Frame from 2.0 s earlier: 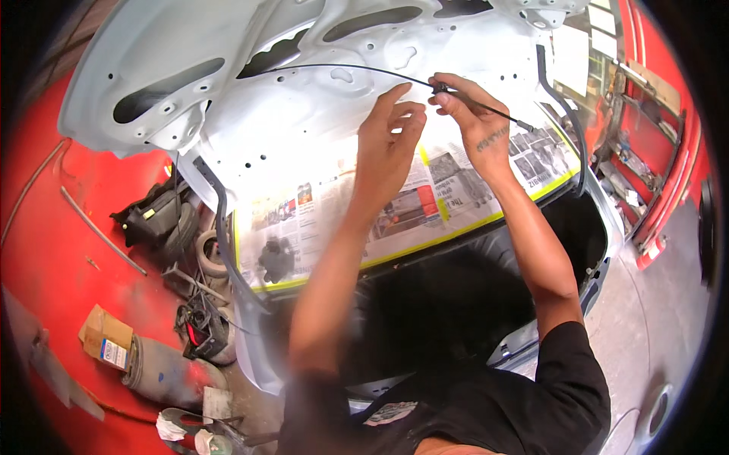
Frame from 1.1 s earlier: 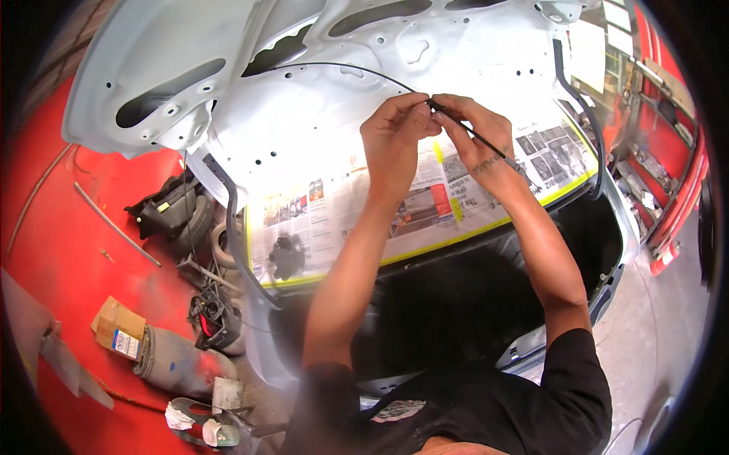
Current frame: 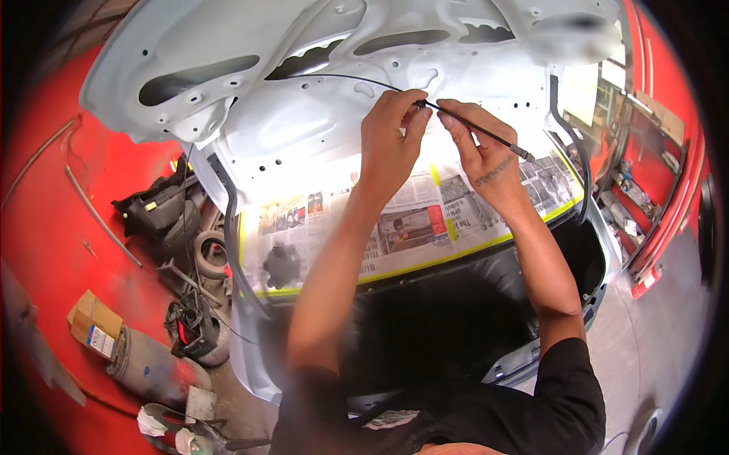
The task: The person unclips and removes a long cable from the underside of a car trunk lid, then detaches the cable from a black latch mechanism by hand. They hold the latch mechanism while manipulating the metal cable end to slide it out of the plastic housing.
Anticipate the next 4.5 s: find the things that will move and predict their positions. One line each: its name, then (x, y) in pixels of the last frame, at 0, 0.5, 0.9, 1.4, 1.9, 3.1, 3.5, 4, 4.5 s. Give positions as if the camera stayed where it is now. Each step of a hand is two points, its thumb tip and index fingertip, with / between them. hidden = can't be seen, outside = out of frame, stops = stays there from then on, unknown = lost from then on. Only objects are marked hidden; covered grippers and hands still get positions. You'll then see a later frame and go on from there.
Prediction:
long black release cable: (417, 101) (402, 91) (411, 80) (382, 57) (380, 56) (380, 61) stops
left hand: (424, 113)/(423, 97) (392, 93)/(388, 81) (376, 82)/(375, 74) (378, 64)/(371, 57) (380, 64)/(374, 57) (379, 68)/(373, 62) stops
right hand: (446, 119)/(442, 109) (448, 117)/(442, 106) (490, 82)/(471, 72) outside (417, 13)/outside outside outside outside outside

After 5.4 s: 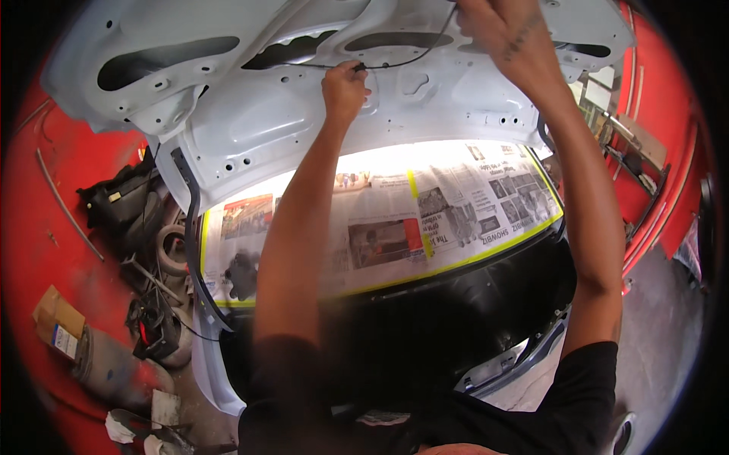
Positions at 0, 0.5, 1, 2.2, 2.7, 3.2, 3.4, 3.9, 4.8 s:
long black release cable: (382, 67) (406, 95) (446, 227) (404, 240) (394, 235) (357, 279) (339, 290) (346, 280) (363, 268)
black trunk latch mechanism: (241, 274) hidden hidden (248, 269) (249, 300) (274, 342) (287, 353) (314, 347) (294, 354)
left hand: (367, 73)/(363, 67) (355, 79)/(357, 68) (344, 120)/(345, 91) (265, 277)/(223, 264) (251, 315)/(243, 291) (300, 356)/(261, 324) (303, 364)/(279, 334) (321, 346)/(304, 327) (302, 351)/(286, 340)
right hand: outside (515, 209)/(491, 202) (472, 277)/(463, 261) (420, 312)/(414, 307) (401, 310)/(394, 300) (350, 330)/(343, 312) (333, 335)/(320, 323) (338, 329)/(326, 319) (353, 307)/(343, 296)

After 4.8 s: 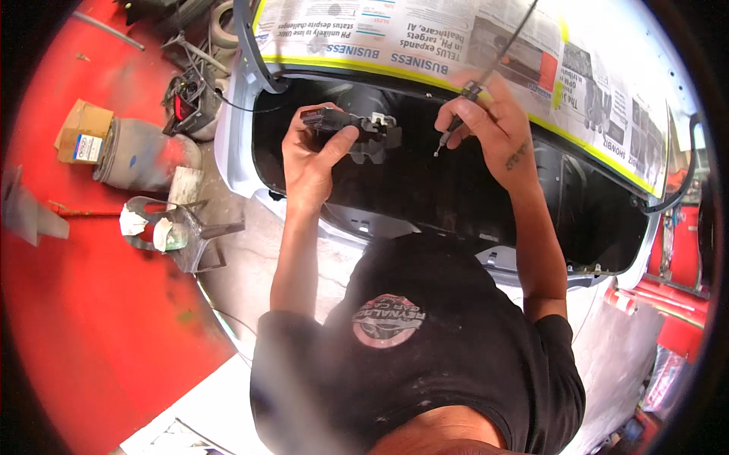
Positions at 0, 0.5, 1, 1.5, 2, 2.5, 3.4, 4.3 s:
long black release cable: (497, 63) (513, 56) (508, 50) (523, 66) (545, 103) (551, 116) (532, 73) (524, 80)
black trunk latch mechanism: (355, 132) (344, 149) (342, 143) (335, 144) (335, 144) (344, 141) (327, 134) (338, 135)
left hand: (358, 135)/(341, 113) (349, 152)/(318, 133) (346, 148)/(315, 127) (335, 153)/(297, 132) (337, 154)/(299, 133) (342, 150)/(301, 124) (321, 143)/(276, 143) (326, 151)/(297, 125)
right hand: (460, 103)/(450, 83) (425, 105)/(424, 82) (404, 116)/(404, 92) (397, 123)/(405, 97) (394, 132)/(397, 116) (391, 132)/(391, 120) (376, 116)/(371, 101) (380, 123)/(382, 107)

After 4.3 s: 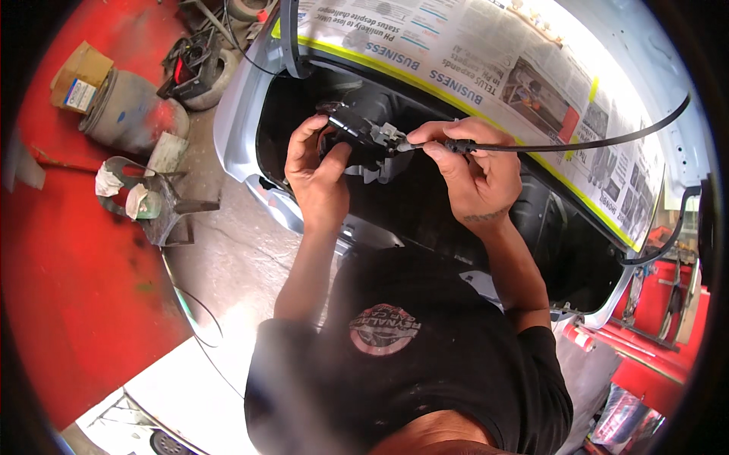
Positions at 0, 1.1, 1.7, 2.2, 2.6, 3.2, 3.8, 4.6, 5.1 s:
long black release cable: (575, 147) (578, 192) (569, 225) (552, 231) (556, 206) (549, 229) (545, 229) (542, 217) (537, 186)
black trunk latch mechanism: (367, 139) (368, 139) (373, 140) (370, 140) (367, 136) (367, 136) (365, 138) (348, 135) (354, 131)
left hand: (349, 152)/(326, 117) (355, 156)/(328, 123) (359, 157)/(327, 126) (358, 158)/(329, 127) (355, 153)/(324, 128) (354, 156)/(323, 124) (350, 151)/(319, 122) (338, 148)/(300, 123) (340, 153)/(336, 134)
right hand: (428, 143)/(437, 128) (425, 156)/(443, 152) (417, 159)/(438, 149) (414, 159)/(426, 153) (407, 151)/(436, 155) (409, 155)/(431, 157) (402, 160)/(432, 160) (393, 141)/(417, 143) (392, 139)/(416, 135)

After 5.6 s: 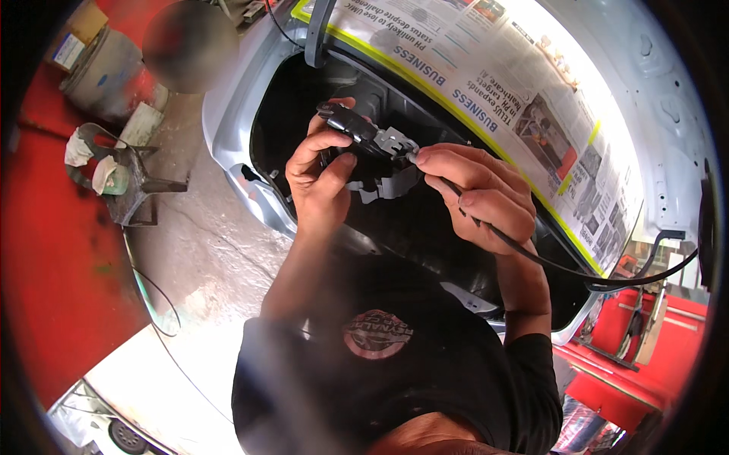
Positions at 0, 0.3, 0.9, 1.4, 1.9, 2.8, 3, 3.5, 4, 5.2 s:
long black release cable: (564, 273) (566, 242) (564, 135) (586, 137) (588, 147) (582, 147) (584, 148) (593, 162) (590, 151) (612, 173)
black trunk latch mechanism: (371, 143) (368, 141) (365, 129) (369, 134) (357, 135) (366, 140) stops
left hand: (354, 167)/(351, 141) (354, 165)/(348, 142) (350, 153)/(354, 132) (351, 153)/(361, 138) (339, 161)/(336, 136) (351, 160)/(358, 135) (351, 160)/(359, 135) (355, 161)/(361, 136) (352, 153)/(357, 126) (368, 159)/(358, 133)
right hand: (422, 174)/(465, 193) (430, 165)/(473, 176) (436, 145)/(448, 132) (445, 151)/(424, 132) (441, 156)/(421, 140) (445, 160)/(417, 148) (444, 160)/(421, 147) (432, 157)/(413, 146) (430, 152)/(416, 144) (448, 153)/(400, 128)

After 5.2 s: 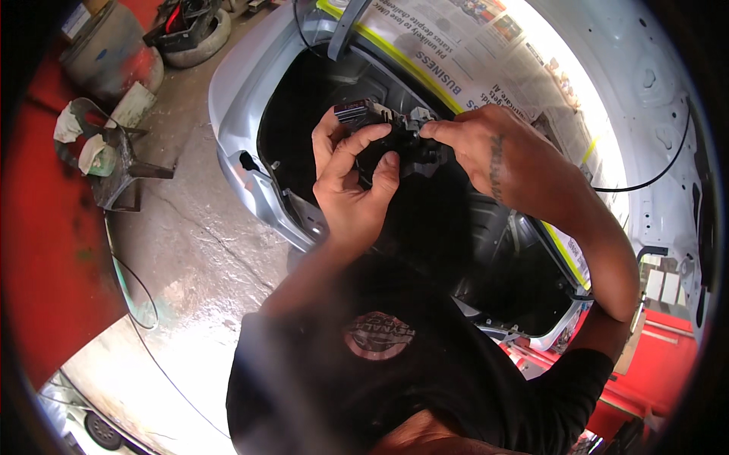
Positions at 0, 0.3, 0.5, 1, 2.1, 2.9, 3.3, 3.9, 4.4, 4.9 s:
long black release cable: (615, 190) (617, 195) (616, 192) (603, 191) (600, 186) (595, 172) (591, 168) (587, 162) (584, 158) (577, 147)
black trunk latch mechanism: (393, 134) (391, 136) (390, 131) (391, 131) (397, 139) (386, 140) (393, 142) (396, 156) (404, 163) (408, 164)
left hand: (392, 157)/(389, 129) (393, 160)/(386, 130) (392, 155)/(381, 126) (389, 153)/(374, 111) (396, 127)/(364, 112) (387, 131)/(356, 116) (397, 137)/(375, 114) (391, 144)/(383, 136) (401, 151)/(393, 143) (403, 147)/(399, 140)
right hand: (470, 159)/(432, 130) (459, 156)/(437, 127) (456, 151)/(433, 122) (456, 150)/(433, 130) (455, 161)/(436, 142) (449, 142)/(450, 138) (450, 152)/(444, 148) (451, 162)/(443, 157) (454, 167)/(442, 158) (459, 171)/(443, 156)

